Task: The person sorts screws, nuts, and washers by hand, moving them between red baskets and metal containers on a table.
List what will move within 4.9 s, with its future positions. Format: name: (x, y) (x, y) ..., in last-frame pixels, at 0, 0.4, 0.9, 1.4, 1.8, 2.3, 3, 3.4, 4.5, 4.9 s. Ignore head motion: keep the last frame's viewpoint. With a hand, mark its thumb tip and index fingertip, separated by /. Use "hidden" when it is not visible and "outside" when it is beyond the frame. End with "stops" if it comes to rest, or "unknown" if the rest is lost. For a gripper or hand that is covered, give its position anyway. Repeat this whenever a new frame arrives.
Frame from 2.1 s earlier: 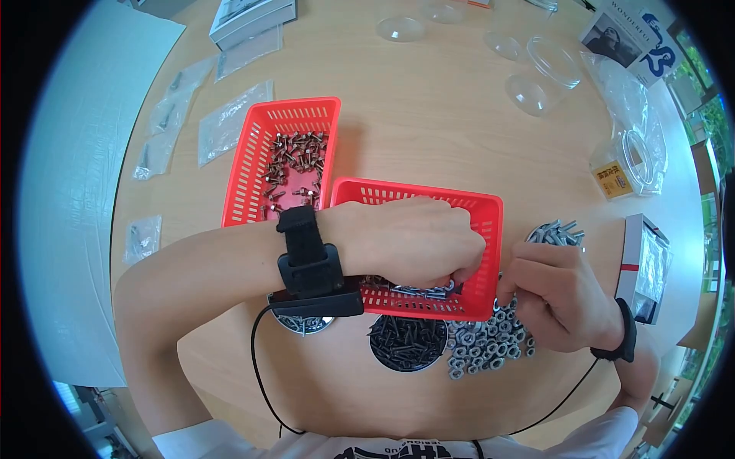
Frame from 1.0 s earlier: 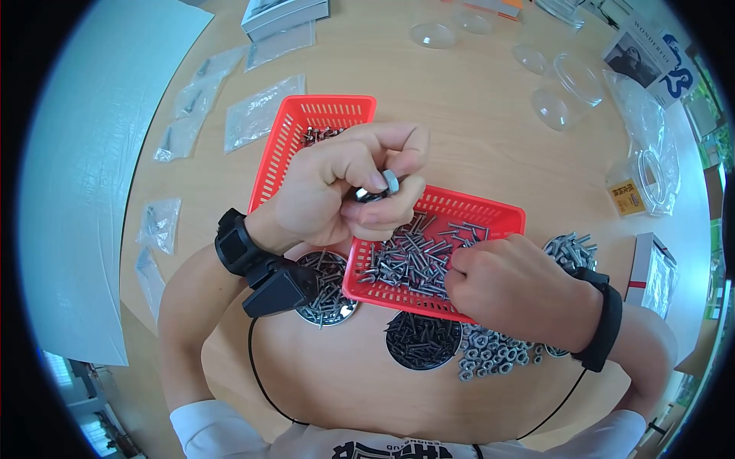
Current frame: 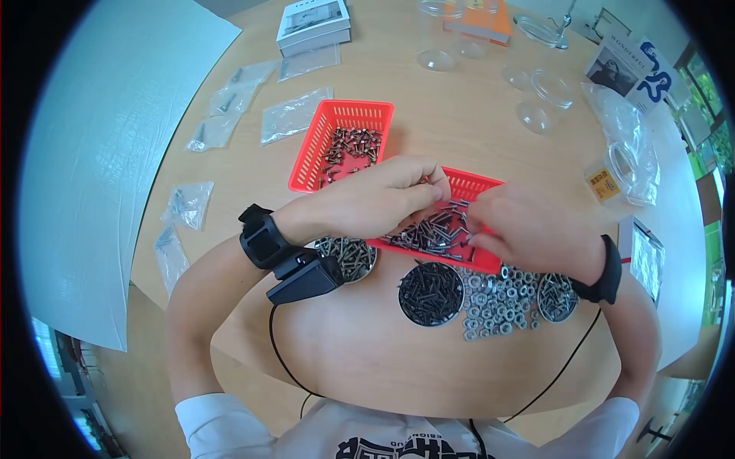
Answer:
handful of silver nuts and washers: (459, 245) (491, 301) hidden hidden hidden (513, 386) (512, 332) hidden hidden hidden
left hand: (438, 200)/(437, 206) (494, 322)/(486, 312) (496, 305)/(495, 298) (478, 337)/(481, 334) (501, 356)/(498, 357) (512, 391)/(516, 392) (501, 342)/(502, 331) (492, 312)/(497, 302) (504, 302)/(528, 285) (511, 305)/(530, 287)
right hand: (478, 239)/(481, 230) (533, 288)/(537, 280) (529, 297)/(534, 287) (516, 301)/(520, 295) (532, 296)/(529, 285) (522, 294)/(522, 281) (526, 296)/(515, 283) (536, 301)/(532, 282) (553, 297)/(553, 284) (560, 297)/(563, 285)

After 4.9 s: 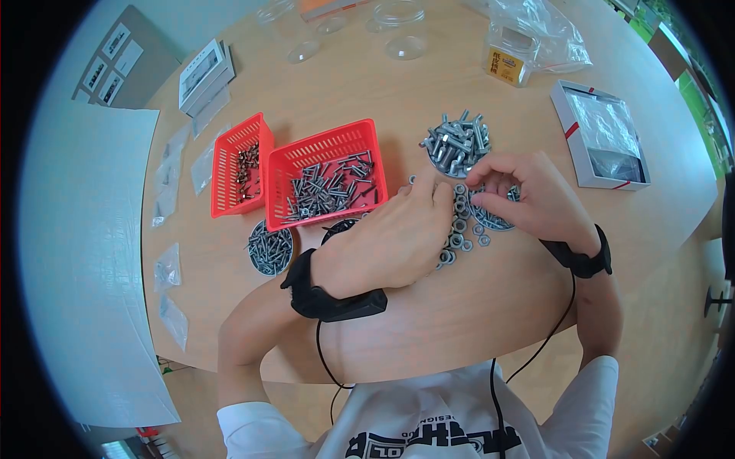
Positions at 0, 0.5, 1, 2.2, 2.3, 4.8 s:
left hand: (424, 230)/(438, 202) (433, 226)/(442, 209) (430, 216)/(439, 199) (331, 202)/(334, 166) (332, 204)/(338, 170) (260, 171)/(259, 159)
right hand: (479, 198)/(476, 184) (481, 197)/(479, 186) (482, 198)/(478, 185) (427, 184)/(424, 175) (396, 177)/(395, 166) unknown

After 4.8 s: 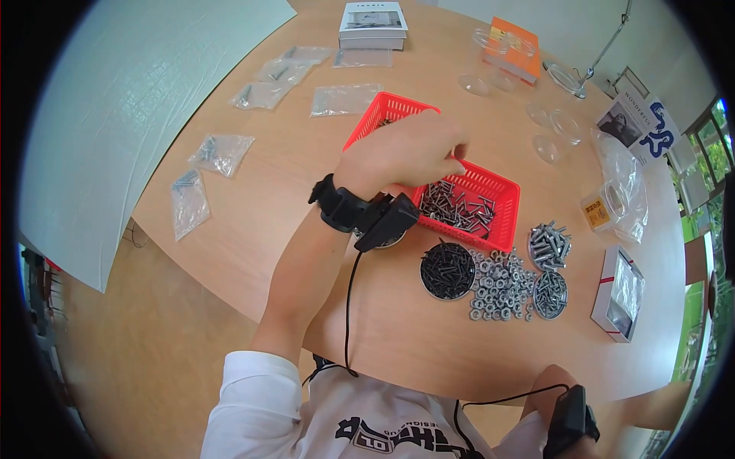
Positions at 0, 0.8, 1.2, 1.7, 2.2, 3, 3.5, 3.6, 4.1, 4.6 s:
left hand: (456, 168)/(453, 156) (439, 215)/(459, 195) (439, 213)/(460, 202) (438, 209)/(451, 205) (445, 198)/(453, 196) (380, 200)/(380, 191) (377, 201)/(379, 193) (374, 194)/(375, 186) (443, 198)/(450, 188) (438, 213)/(457, 206)

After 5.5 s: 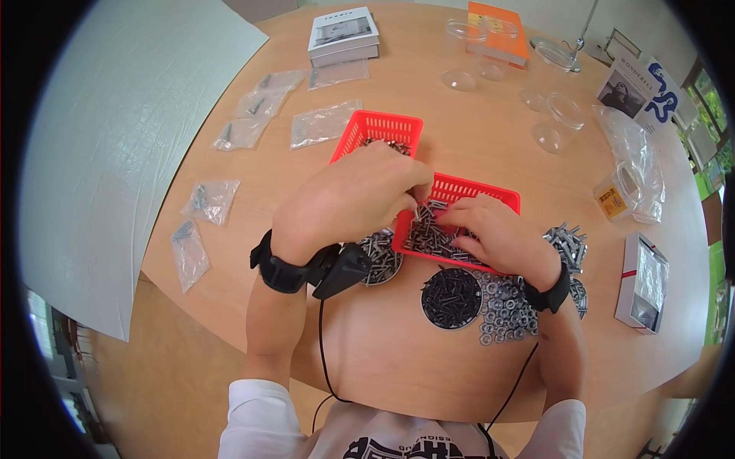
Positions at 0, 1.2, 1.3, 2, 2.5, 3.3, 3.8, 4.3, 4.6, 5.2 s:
left hand: (405, 201)/(407, 194) (370, 236)/(377, 234) (369, 233)/(377, 234) (368, 229)/(374, 227) (369, 226)/(373, 222) (369, 226)/(376, 217) (371, 226)/(383, 215) (373, 223)/(384, 212) (380, 221)/(386, 211) (385, 220)/(383, 214)

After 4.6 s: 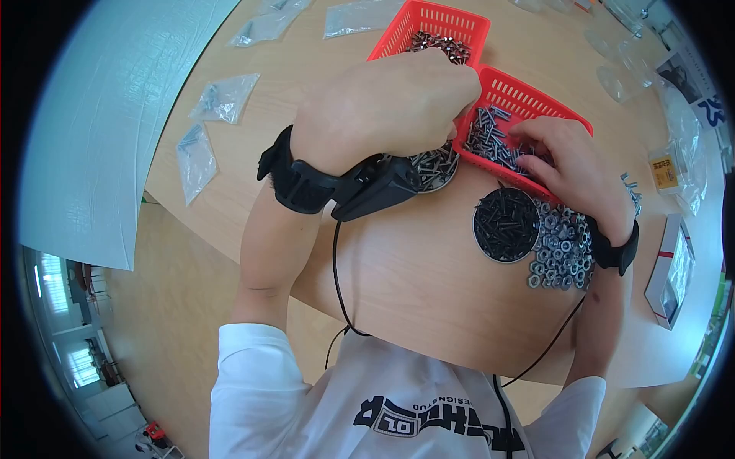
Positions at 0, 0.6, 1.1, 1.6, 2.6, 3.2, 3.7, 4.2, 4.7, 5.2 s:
left hand: (441, 112)/(448, 102) (448, 112)/(444, 105) (452, 114)/(445, 106) (488, 146)/(513, 143) (416, 137)/(426, 129) (422, 144)/(433, 136) (417, 147)/(428, 138) (415, 143)/(428, 134) (408, 124)/(423, 120) (410, 115)/(426, 109)
right hand: (529, 159)/(516, 130) (528, 161)/(516, 130) (521, 162)/(505, 132) (547, 157)/(540, 131) (537, 162)/(532, 154) (533, 166)/(532, 154) (533, 173)/(531, 157) (536, 173)/(532, 153) (536, 171)/(533, 153) (539, 166)/(533, 154)

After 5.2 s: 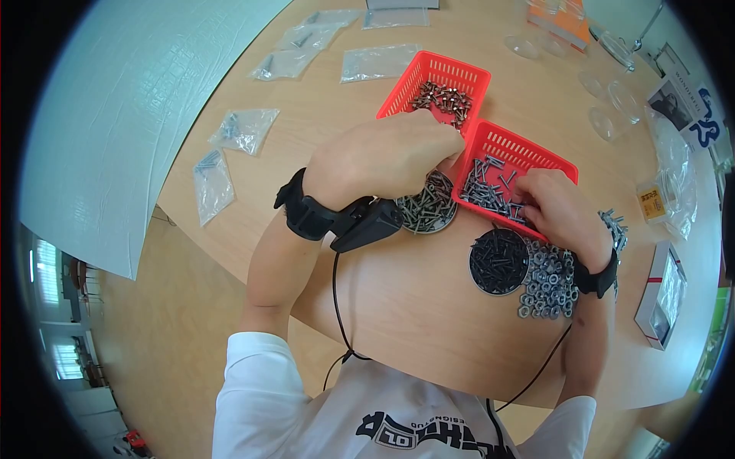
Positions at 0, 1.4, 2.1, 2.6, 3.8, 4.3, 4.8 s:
thin silver screw: hidden (515, 182) (492, 196) (493, 187) hidden hidden hidden
left hand: (417, 165)/(432, 160) (434, 168)/(441, 156) (468, 192)/(472, 187) (404, 178)/(405, 169) (399, 139)/(403, 135) (378, 169)/(384, 164) (383, 168)/(394, 157)
right hand: (529, 208)/(524, 198) (527, 189)/(527, 177) (503, 200)/(507, 185) (505, 203)/(506, 186) (511, 176)/(498, 158) (497, 187)/(488, 173) (498, 188)/(494, 173)

